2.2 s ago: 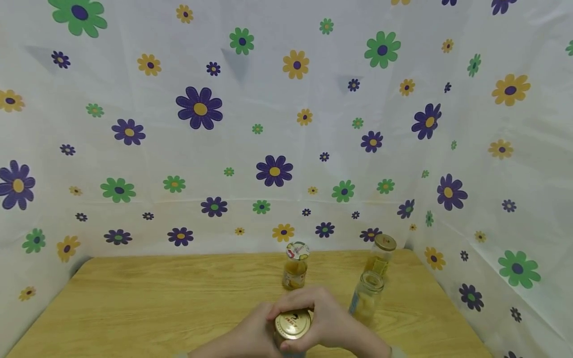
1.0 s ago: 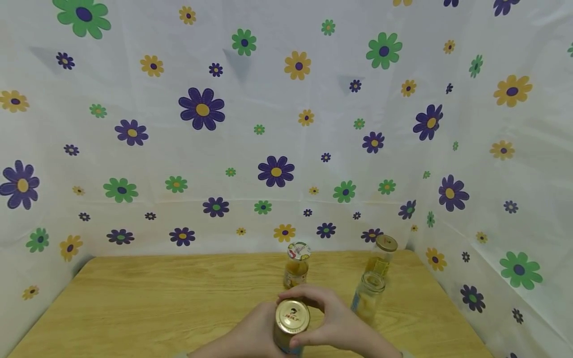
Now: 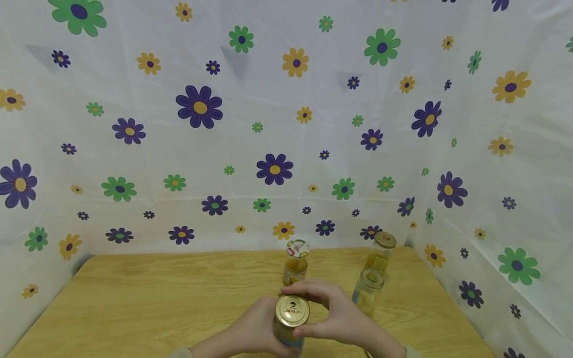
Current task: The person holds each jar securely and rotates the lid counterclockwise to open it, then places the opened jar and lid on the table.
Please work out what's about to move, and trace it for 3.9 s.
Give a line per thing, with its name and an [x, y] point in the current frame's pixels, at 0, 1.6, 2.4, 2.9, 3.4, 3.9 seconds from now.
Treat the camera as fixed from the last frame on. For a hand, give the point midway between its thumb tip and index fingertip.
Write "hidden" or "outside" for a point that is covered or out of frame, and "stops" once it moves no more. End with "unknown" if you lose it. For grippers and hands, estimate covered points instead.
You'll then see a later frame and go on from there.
gold metal lid: [293, 310] [313, 323] [311, 344] [309, 348] hidden hidden
glass jar with blue label: [288, 332] [279, 309] [277, 305] [278, 306] [279, 308] [282, 304]
left hand: [294, 324] [282, 308] [280, 301] [281, 301] [282, 303] [284, 298]
right hand: [278, 301] [298, 311] [297, 330] [295, 337] [290, 341] [288, 348]

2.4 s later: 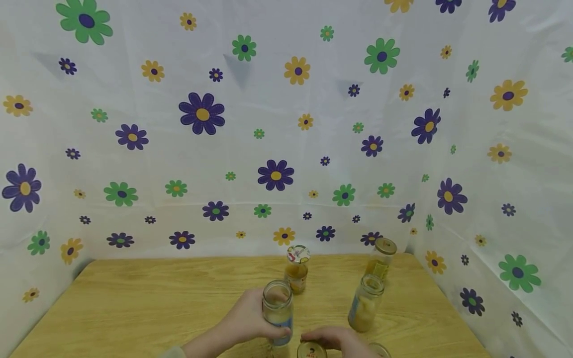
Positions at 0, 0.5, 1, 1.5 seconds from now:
right hand: [298, 337] [296, 344] [290, 349] [289, 356]

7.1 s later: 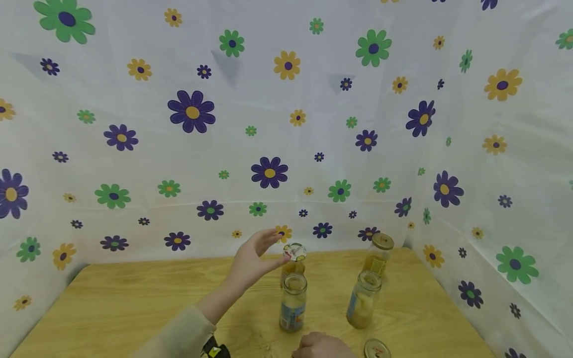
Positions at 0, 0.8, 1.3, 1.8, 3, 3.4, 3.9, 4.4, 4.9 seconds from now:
left hand: [275, 238] [263, 225] [267, 241] [277, 252] [283, 262] [285, 263] [285, 265] [282, 266] [281, 265]

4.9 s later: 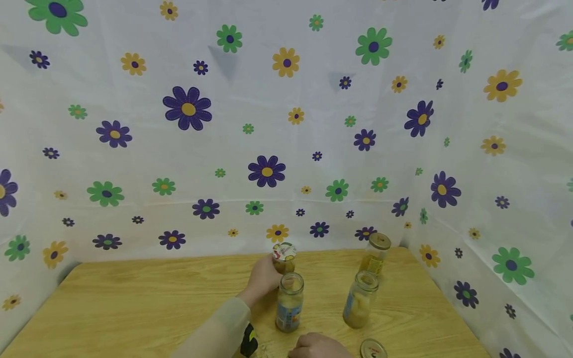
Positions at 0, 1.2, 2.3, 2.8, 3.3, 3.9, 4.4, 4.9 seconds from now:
white fruit-patterned lid: [284, 252] [278, 241] [266, 240] [261, 248] [261, 259] [258, 273] [260, 293] [265, 307]
glass jar of yellow fruit: [284, 266] [277, 260] [263, 264] [260, 273] [259, 285] [256, 299] [257, 318] [262, 332]
left hand: [277, 265] [273, 257] [261, 261] [259, 268] [261, 277] [260, 292] [261, 310] [268, 323]
right hand: [278, 352] [279, 352] [279, 353] [278, 352] [279, 351] [279, 349] [278, 330] [272, 309]

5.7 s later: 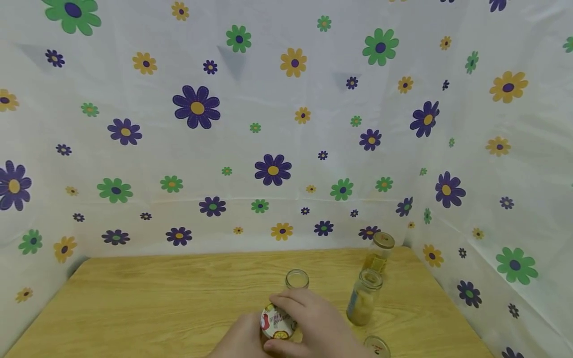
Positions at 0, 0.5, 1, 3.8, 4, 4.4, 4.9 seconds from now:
white fruit-patterned lid: [278, 321] [277, 325] [276, 331] [271, 342] [270, 343] [271, 343] [268, 337]
glass jar of yellow fruit: [266, 342] [264, 345] [262, 348] hidden hidden hidden [253, 353]
right hand: [259, 311] [257, 316] [256, 320] [266, 326] [266, 327] [265, 326] [262, 320]

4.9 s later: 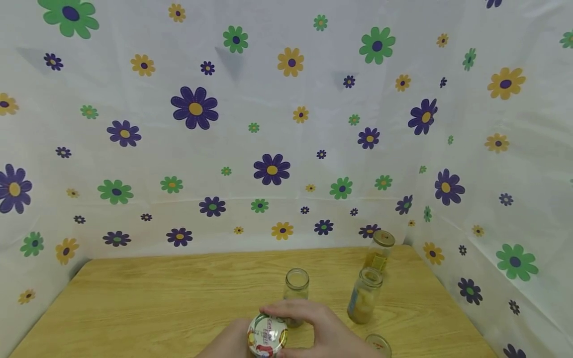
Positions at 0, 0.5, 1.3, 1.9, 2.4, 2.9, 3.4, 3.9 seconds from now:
white fruit-patterned lid: [268, 335] [272, 332] [278, 327] [273, 337] [263, 348] [262, 349] [260, 351] hidden
glass jar of yellow fruit: [253, 352] [251, 339] [249, 318] [243, 299] [239, 295] [233, 293] [233, 296] [231, 299]
left hand: [275, 336] [274, 334] [259, 320] [251, 303] [247, 295] [240, 291] [239, 295] [236, 297]
right hand: [262, 319] [266, 316] [272, 314] [268, 322] [259, 334] [258, 337] [256, 340] [248, 341]

